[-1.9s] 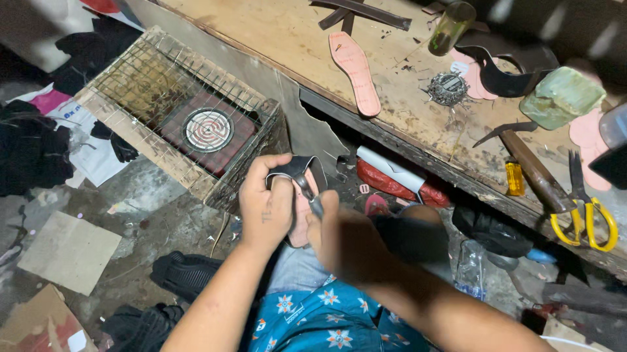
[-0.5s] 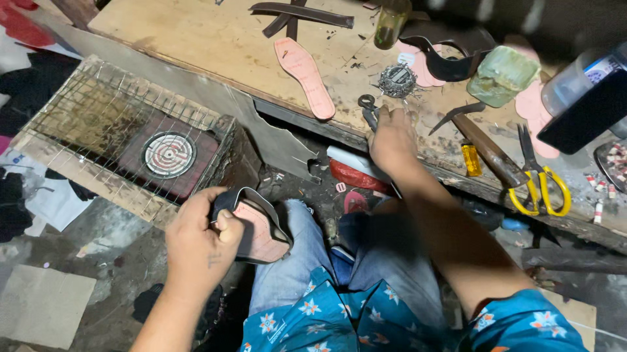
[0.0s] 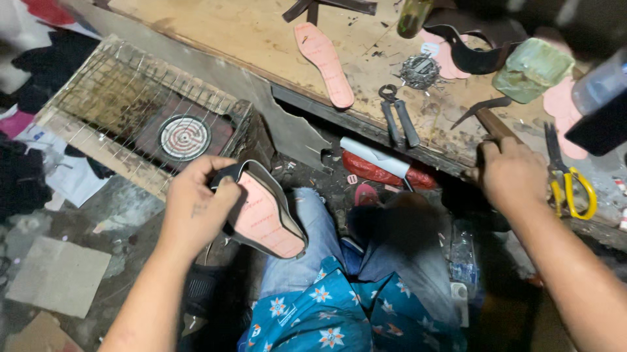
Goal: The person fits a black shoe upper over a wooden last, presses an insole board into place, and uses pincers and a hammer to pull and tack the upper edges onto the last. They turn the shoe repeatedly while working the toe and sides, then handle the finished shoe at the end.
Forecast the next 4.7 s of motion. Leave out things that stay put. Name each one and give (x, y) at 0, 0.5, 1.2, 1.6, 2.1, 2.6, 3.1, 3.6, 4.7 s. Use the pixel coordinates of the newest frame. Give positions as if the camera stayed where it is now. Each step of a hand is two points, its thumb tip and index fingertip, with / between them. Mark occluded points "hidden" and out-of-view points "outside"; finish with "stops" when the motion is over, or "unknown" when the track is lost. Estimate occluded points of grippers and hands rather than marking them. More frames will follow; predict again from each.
black shoe upper on wooden last with pink insole: (263, 211) (257, 211) (275, 228) (287, 243) (290, 244) (286, 228) (272, 219) (271, 206) (347, 255)
yellow lighter: (480, 145) (468, 135) (310, 231) (320, 239) (318, 247) (330, 199) (430, 115) (422, 125) (422, 125)
wooden-handled hammer: (495, 125) (495, 125) (495, 125) (495, 125) (495, 125) (495, 125) (495, 125) (485, 120) (449, 235)
left hand: (234, 183)/(238, 170) (227, 176)/(234, 172) (267, 202)/(265, 199) (289, 222)/(284, 217) (298, 224)/(297, 218) (277, 209)/(268, 192) (253, 196)/(248, 179) (265, 200)/(253, 169) (376, 227)/(378, 224)
right hand: (477, 173)/(488, 152) (475, 159)/(478, 134) (299, 214)/(306, 242) (322, 223)/(316, 248) (322, 228)/(321, 262) (314, 206)/(315, 202) (428, 121)/(441, 104) (478, 133)/(496, 119) (427, 252)/(432, 236)

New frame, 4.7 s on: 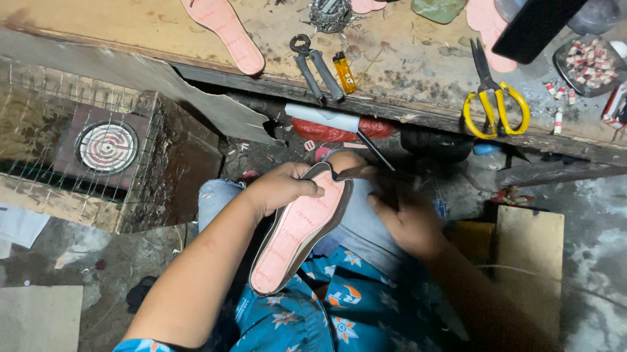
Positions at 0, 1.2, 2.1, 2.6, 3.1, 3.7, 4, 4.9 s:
black shoe upper on wooden last with pink insole: (299, 227) (266, 209) (265, 220) (268, 225) (284, 224) (278, 190) (282, 202) (285, 225)
grey-handled pincers: (315, 68) (315, 68) (315, 68) (315, 68) (315, 68) (309, 60) (329, 42) (347, 226)
wooden-handled hammer: (380, 184) (444, 98) stops
left hand: (321, 192)/(325, 188) (247, 197)/(271, 170) (226, 201)/(246, 191) (231, 200)/(244, 197) (239, 198)/(301, 189) (319, 197)/(297, 156) (323, 204)/(301, 170) (317, 228)/(316, 208)
right hand: (373, 204)/(377, 187) (321, 173)/(306, 161) (290, 183)/(289, 183) (286, 182)/(275, 187) (300, 185)/(285, 183) (316, 91)/(323, 82) (353, 76)/(356, 71) (350, 245)/(345, 231)

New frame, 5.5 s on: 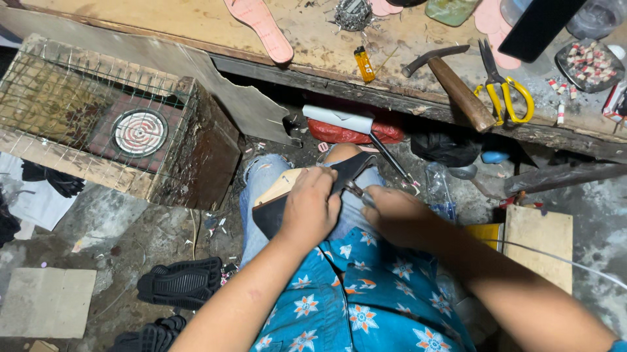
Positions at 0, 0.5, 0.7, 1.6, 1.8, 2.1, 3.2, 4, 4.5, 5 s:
black shoe upper on wooden last with pink insole: (306, 193) (320, 176) (323, 176) (338, 168) (339, 166) (316, 120) (296, 169) (293, 172) (296, 170) (282, 172)
grey-handled pincers: (362, 197) (344, 173) (346, 178) (343, 174) (348, 174) (375, 177) (290, 181) (276, 190) (282, 189) (295, 208)
left hand: (335, 196)/(335, 175) (322, 171)/(321, 153) (329, 176)/(335, 155) (331, 183)/(330, 153) (334, 180)/(330, 146) (324, 124)/(306, 90) (264, 187)/(253, 168) (264, 183)/(267, 168) (270, 189)/(267, 169) (256, 197)/(251, 173)
right hand: (363, 210)/(370, 199) (343, 187)/(355, 178) (348, 198)/(360, 192) (345, 194)/(352, 185) (352, 197)/(357, 185) (381, 183)/(366, 170) (294, 197)/(302, 184) (294, 211)/(303, 201) (296, 207)/(299, 193) (305, 223)/(309, 210)

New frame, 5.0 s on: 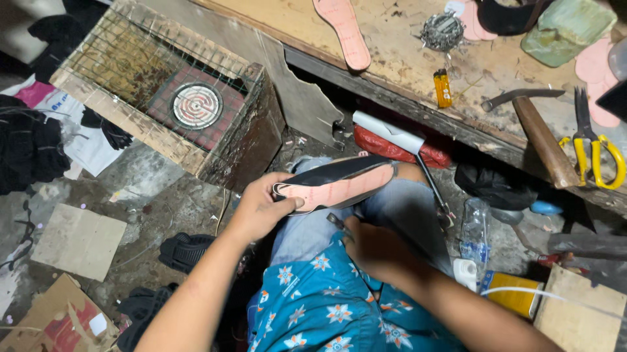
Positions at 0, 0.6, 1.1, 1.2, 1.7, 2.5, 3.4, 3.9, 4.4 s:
black shoe upper on wooden last with pink insole: (333, 184) (364, 168) (368, 193) (367, 194) (391, 192) (378, 192) (376, 200) (378, 194) (378, 203)
grey-handled pincers: (341, 226) (426, 182) (422, 201) (418, 198) (423, 195) (418, 199) (425, 210) (422, 209) (434, 213)
left hand: (303, 204)/(302, 178) (371, 161)/(366, 134) (392, 202)/(397, 167) (392, 203)/(396, 168) (397, 192)/(407, 165) (410, 198)/(409, 178) (413, 209)/(418, 175) (416, 199)/(426, 174) (417, 213)/(428, 178)
right hand: (342, 239)/(348, 227) (408, 198)/(409, 185) (419, 223)/(426, 200) (417, 222)/(425, 201) (410, 198)/(427, 189) (412, 209)/(426, 204) (422, 228)/(429, 217) (421, 228)/(425, 217) (433, 228)/(441, 222)

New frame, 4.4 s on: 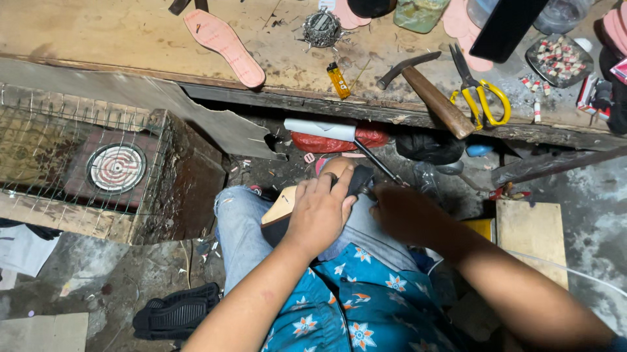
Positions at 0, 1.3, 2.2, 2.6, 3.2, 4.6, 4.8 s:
black shoe upper on wooden last with pink insole: (313, 205) (314, 202) (327, 188) (315, 200) (316, 201) (316, 208) (315, 209)
left hand: (352, 202)/(350, 166) (351, 188)/(349, 163) (345, 180)/(349, 161) (351, 184)/(340, 180) (353, 180)/(343, 176) (358, 194)/(350, 182) (358, 198)/(352, 182)
right hand: (373, 209)/(379, 201) (372, 206)/(371, 188) (362, 204)/(368, 188) (369, 201)/(373, 186) (370, 200)/(377, 191) (372, 210)/(374, 197) (372, 210)/(375, 206)

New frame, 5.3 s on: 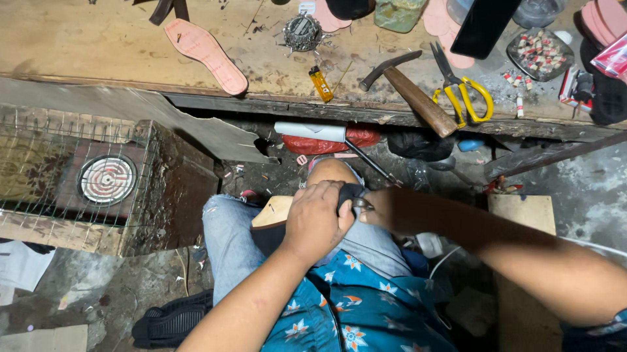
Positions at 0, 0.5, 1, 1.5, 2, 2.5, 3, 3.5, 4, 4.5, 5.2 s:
black shoe upper on wooden last with pink insole: (304, 217) (305, 212) (303, 206) (303, 212) (303, 205) (309, 195) (304, 198) (297, 211) (293, 212) stops
grey-handled pincers: (362, 204) (353, 205) (342, 204) (355, 206) (359, 227) (317, 74) (329, 76) stops
wooden-handled hammer: (415, 98) (415, 98) (415, 98) (415, 98) (415, 98) (415, 98) (397, 81) (338, 141) (310, 169) (297, 171) (286, 176)
left hand: (348, 207)/(340, 186) (340, 201)/(335, 186) (331, 193)/(330, 180) (336, 204)/(336, 187) (335, 182)/(331, 179) (337, 196)/(341, 178) (318, 181)/(321, 164) (296, 185)/(301, 172) (292, 182)/(299, 169) (256, 156)/(289, 161) (257, 154)/(290, 159)
right hand: (364, 220)/(370, 214) (356, 217)/(359, 207) (344, 210)/(351, 209) (354, 237)/(371, 230) (340, 240)/(351, 242) (320, 94)/(328, 59) (391, 107)/(404, 77) (347, 176)/(355, 152) (321, 192)/(322, 167) (309, 193)/(323, 184) (298, 205)/(287, 182)

